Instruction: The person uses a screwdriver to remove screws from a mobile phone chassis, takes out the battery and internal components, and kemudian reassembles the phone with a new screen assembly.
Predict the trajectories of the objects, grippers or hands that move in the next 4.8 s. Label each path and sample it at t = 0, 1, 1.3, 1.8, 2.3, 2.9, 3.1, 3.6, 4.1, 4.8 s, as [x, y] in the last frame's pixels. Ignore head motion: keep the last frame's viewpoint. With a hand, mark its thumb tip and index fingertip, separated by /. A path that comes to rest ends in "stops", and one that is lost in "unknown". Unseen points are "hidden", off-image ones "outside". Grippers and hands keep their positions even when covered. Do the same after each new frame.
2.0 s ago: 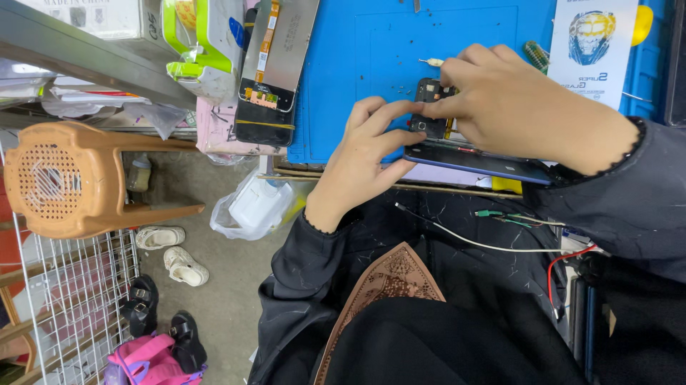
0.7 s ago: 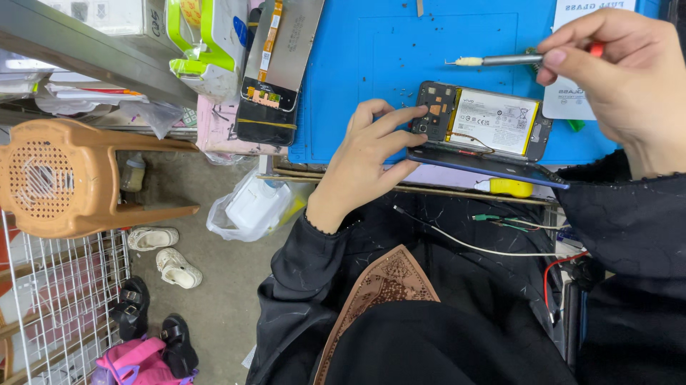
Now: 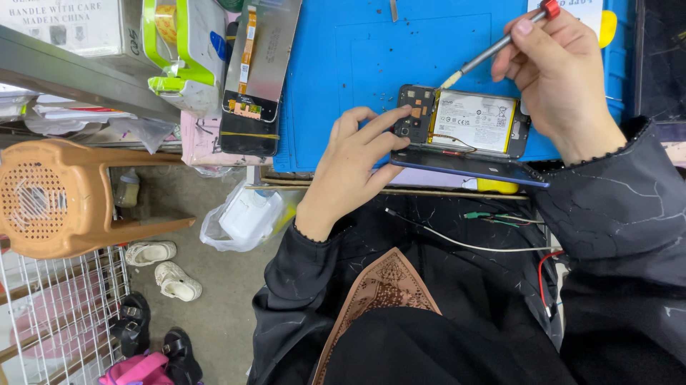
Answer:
silver screwdriver with red cap: [496, 47] [498, 62] [497, 64] [496, 67] [476, 93] [463, 83] [453, 70] [460, 61] [457, 55] [453, 60]
right hand: [526, 30]/[517, 44] [531, 50]/[523, 62] [529, 52]/[522, 65] [512, 58]/[515, 60] [491, 101]/[483, 85] [464, 92]/[456, 88] [457, 74]/[451, 65] [469, 55]/[491, 35] [457, 56]/[474, 23] [446, 62]/[475, 23]

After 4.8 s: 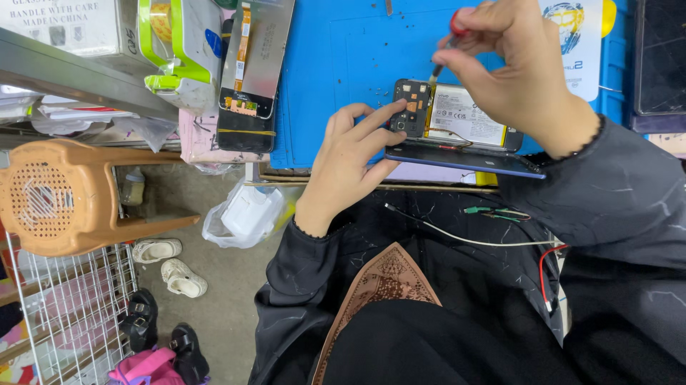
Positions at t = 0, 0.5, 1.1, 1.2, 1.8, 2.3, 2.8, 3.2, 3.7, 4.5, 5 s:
silver screwdriver with red cap: [446, 52] [445, 49] [437, 60] [444, 53] [448, 39] [421, 36] [428, 34] [448, 32] [438, 35] stops
right hand: [439, 55]/[465, 14] [437, 65]/[466, 20] [445, 67]/[459, 35] [436, 54]/[460, 18] [449, 50]/outside [425, 36]/outside [440, 20]/[440, 14] [453, 21]/[463, 2] [441, 25]/[447, 17] [446, 16]/[446, 13] [452, 17]/[448, 20]

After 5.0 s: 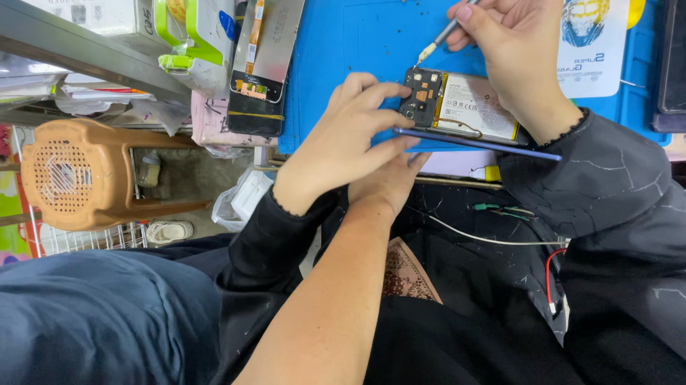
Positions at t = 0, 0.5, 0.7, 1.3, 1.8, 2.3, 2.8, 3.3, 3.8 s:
silver screwdriver with red cap: [450, 27] [456, 32] [463, 31] [473, 24] [453, 15] [452, 6] [461, 21] [459, 24] [465, 21]
dark blue phone back cover: [478, 143] [476, 144] [475, 141] [473, 138] [465, 146] stops
right hand: [463, 8]/[459, 12] [464, 20]/[460, 19] [474, 20]/[473, 14] [487, 9]/[486, 4] [453, 10]/outside outside [466, 22]/outside [465, 23]/outside [468, 16]/outside

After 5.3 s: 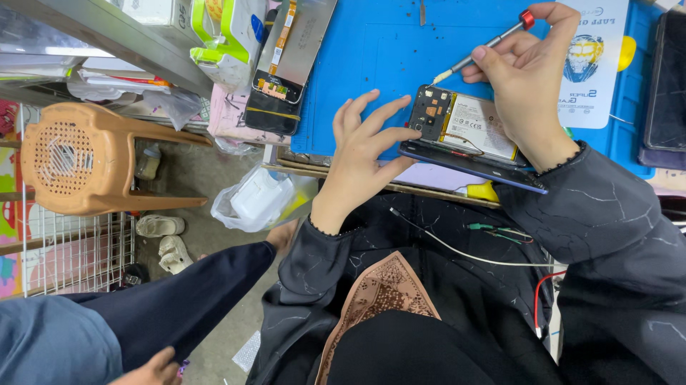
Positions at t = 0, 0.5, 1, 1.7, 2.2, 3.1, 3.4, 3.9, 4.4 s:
silver screwdriver with red cap: [480, 51] [481, 48] [437, 75] [444, 58] [434, 57] [432, 70] [436, 58] stops
right hand: [483, 52]/[528, 20] [481, 56]/[530, 15] [437, 84]/[440, 64] [442, 85]/[465, 43] [440, 62]/[448, 30] [422, 81]/[434, 53] [427, 63]/[452, 23] [426, 64]/[446, 19] [430, 61]/[452, 27]

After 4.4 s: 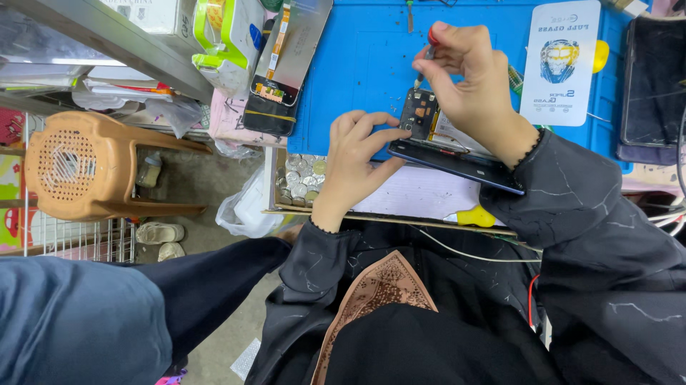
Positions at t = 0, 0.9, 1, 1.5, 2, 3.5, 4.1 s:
silver screwdriver with red cap: [426, 62] [437, 50] [452, 48] [458, 72] [448, 74] [440, 78] [412, 100]
right hand: [420, 65]/[439, 33] [435, 62]/[475, 19] [450, 55]/[499, 5] [459, 82]/[496, 33] [447, 83]/[481, 35] [438, 88]/[473, 41] [421, 115]/[420, 82]

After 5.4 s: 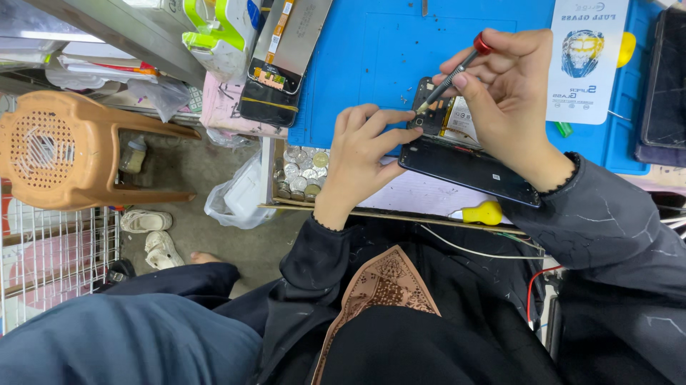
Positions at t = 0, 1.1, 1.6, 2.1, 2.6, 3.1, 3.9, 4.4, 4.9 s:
silver screwdriver with red cap: [450, 78] [445, 84] [430, 91] [436, 87] [423, 104] [426, 96] [442, 95] [438, 90] [428, 98]
right hand: [462, 77]/[489, 48] [452, 90]/[476, 61] [437, 97]/[436, 69] [422, 98]/[432, 62] [417, 118]/[415, 82] [437, 109]/[437, 75] [452, 101]/[451, 77] [434, 103]/[440, 72] [423, 106]/[428, 77]

